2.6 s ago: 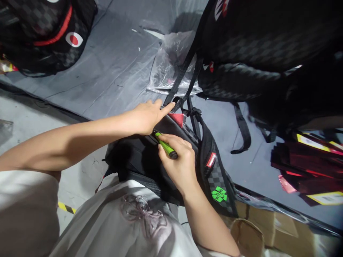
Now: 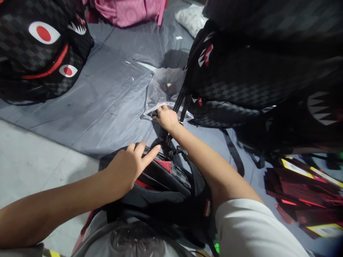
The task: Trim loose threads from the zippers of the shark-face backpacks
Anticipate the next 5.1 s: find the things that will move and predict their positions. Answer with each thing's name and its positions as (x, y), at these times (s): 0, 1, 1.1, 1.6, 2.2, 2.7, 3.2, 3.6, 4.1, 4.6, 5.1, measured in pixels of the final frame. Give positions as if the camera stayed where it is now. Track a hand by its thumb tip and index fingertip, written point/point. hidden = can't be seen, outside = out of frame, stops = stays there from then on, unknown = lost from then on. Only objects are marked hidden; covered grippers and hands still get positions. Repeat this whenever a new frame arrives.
green-handled thread trimming tool: hidden (229, 240) outside (234, 200) (177, 132) (182, 205) (163, 191) (147, 190) (143, 190) (169, 182) (206, 190)
black checkered shark-face backpack: (155, 191) (160, 212) (160, 212) (160, 212) (160, 212) (160, 212) (155, 211) (153, 209) (154, 202) (146, 203) (147, 193)
small black and pink card: hidden (176, 177) (165, 190) (154, 191) (135, 175) (146, 182) (147, 182) hidden hidden hidden hidden
small black and pink card: hidden (179, 162) (177, 172) (186, 164) (162, 121) stops
left hand: (130, 170)/(158, 146) (172, 174)/(168, 148) (172, 191)/(161, 162) (148, 195)/(144, 190) (127, 173)/(128, 176) (134, 182)/(132, 165) (123, 185)/(118, 161) (121, 185)/(117, 163) (122, 184)/(117, 163) (121, 179)/(110, 152) (122, 171)/(115, 146)
right hand: (154, 116)/(159, 110) (199, 207)/(175, 202) (210, 224)/(193, 208) (195, 183)/(200, 186) (165, 119)/(166, 120) (164, 194)/(156, 194) (164, 192)/(148, 185) (150, 188)/(140, 186) (145, 187)/(140, 185) (131, 182)/(130, 178) (171, 193)/(166, 196)

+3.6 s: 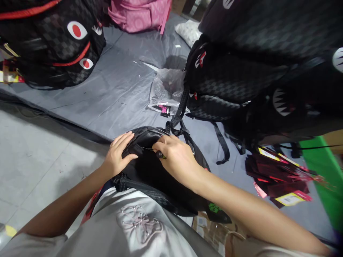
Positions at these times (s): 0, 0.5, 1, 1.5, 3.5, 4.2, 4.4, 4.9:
green-handled thread trimming tool: (159, 153) (154, 159) (174, 151) (202, 154) (342, 184) outside outside (315, 132)
black checkered shark-face backpack: (161, 175) (161, 173) (153, 175) (152, 170) hidden (342, 17) stops
bunch of red hang tags with yellow labels: (278, 175) (278, 175) (278, 175) (278, 175) (285, 175) outside outside (187, 165)
left hand: (136, 154)/(134, 135) (137, 154)/(135, 135) (135, 151)/(127, 129) (135, 147)/(128, 127) unknown
right hand: (162, 152)/(153, 152) (156, 155)/(150, 156) (146, 149)/(143, 149) (176, 157)/(172, 162) (336, 186)/(341, 179) outside outside (280, 125)/(251, 112)

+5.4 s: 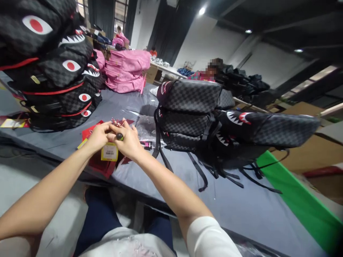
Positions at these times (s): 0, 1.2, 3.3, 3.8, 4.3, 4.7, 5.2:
green-handled thread trimming tool: (120, 136) (151, 169) hidden hidden hidden (105, 169) (110, 176)
black checkered shark-face backpack: hidden hidden hidden (15, 115) (57, 159) (69, 141) (90, 132)
bunch of red hang tags with yellow labels: (106, 148) (115, 107) stops
right hand: (108, 136)/(105, 126) (148, 165)/(146, 159) (128, 162)/(127, 159) (117, 155)/(111, 149) unknown

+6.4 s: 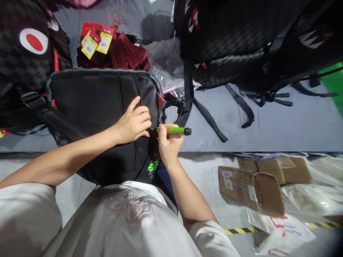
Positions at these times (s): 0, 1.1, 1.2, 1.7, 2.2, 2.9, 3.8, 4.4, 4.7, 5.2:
green-handled thread trimming tool: (174, 131) (173, 133) (179, 138) (230, 223) (180, 170) (180, 147) (174, 139) (164, 135) stops
black checkered shark-face backpack: (105, 125) (107, 136) (106, 135) (122, 195) (145, 163) (146, 158) (143, 154) stops
left hand: (151, 133)/(146, 127) (147, 132)/(144, 124) (143, 131)/(141, 123) (169, 180)/(152, 169) (152, 125)/(169, 95) (152, 128)/(176, 97) (151, 124)/(173, 96) (149, 123)/(164, 94) stops
right hand: (161, 125)/(160, 129) (162, 127)/(161, 132) (165, 132)/(164, 131) (195, 191)/(194, 181) (169, 150)/(173, 145) (170, 145)/(173, 134) (167, 139)/(161, 133) (159, 136)/(154, 130) stops

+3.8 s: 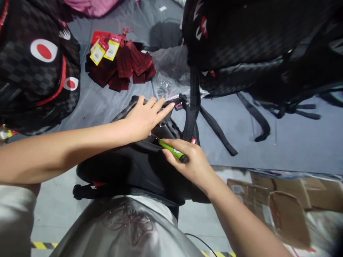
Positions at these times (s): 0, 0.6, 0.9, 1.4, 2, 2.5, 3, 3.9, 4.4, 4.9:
green-handled thread trimming tool: (173, 150) (162, 146) (162, 147) (161, 148) (163, 150) (138, 176) (129, 155) (120, 148) (118, 147) (121, 148)
black checkered shark-face backpack: (139, 163) (141, 161) (140, 162) (140, 162) (141, 163) (135, 186) (135, 173) (129, 165) stops
left hand: (151, 132)/(175, 104) (148, 130)/(166, 102) (147, 129)/(165, 102) (148, 130)/(165, 103) (143, 133)/(164, 102) (104, 160)/(100, 107) (105, 141)/(117, 101) (106, 134)/(121, 103) stops
right hand: (165, 149)/(159, 142) (156, 146)/(152, 139) (155, 146)/(152, 139) (154, 145)/(151, 138) (154, 147)/(151, 141) (128, 176)/(123, 166) (121, 157)/(118, 147) (110, 147)/(110, 141) (112, 148)/(108, 141) (113, 148)/(110, 140)

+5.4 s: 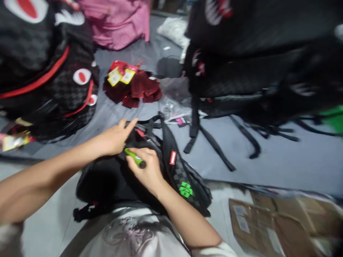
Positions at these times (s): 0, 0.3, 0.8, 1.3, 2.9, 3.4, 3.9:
green-handled thread trimming tool: (135, 158) (213, 136) (193, 121) (201, 145) hidden hidden (253, 232)
black checkered shark-face backpack: (139, 175) (139, 173) (142, 175) (140, 177) (137, 183) hidden outside
small black and pink card: (181, 121) (181, 121) (183, 121) (193, 128) hidden hidden hidden
left hand: (123, 142)/(136, 120) (125, 140)/(135, 119) (124, 140)/(135, 119) (125, 141)/(136, 119) (115, 155)/(106, 134) unknown
right hand: (129, 157)/(127, 152) (199, 127)/(194, 121) (184, 121)/(185, 122) (195, 133)/(188, 131) (156, 162)/(153, 165) unknown

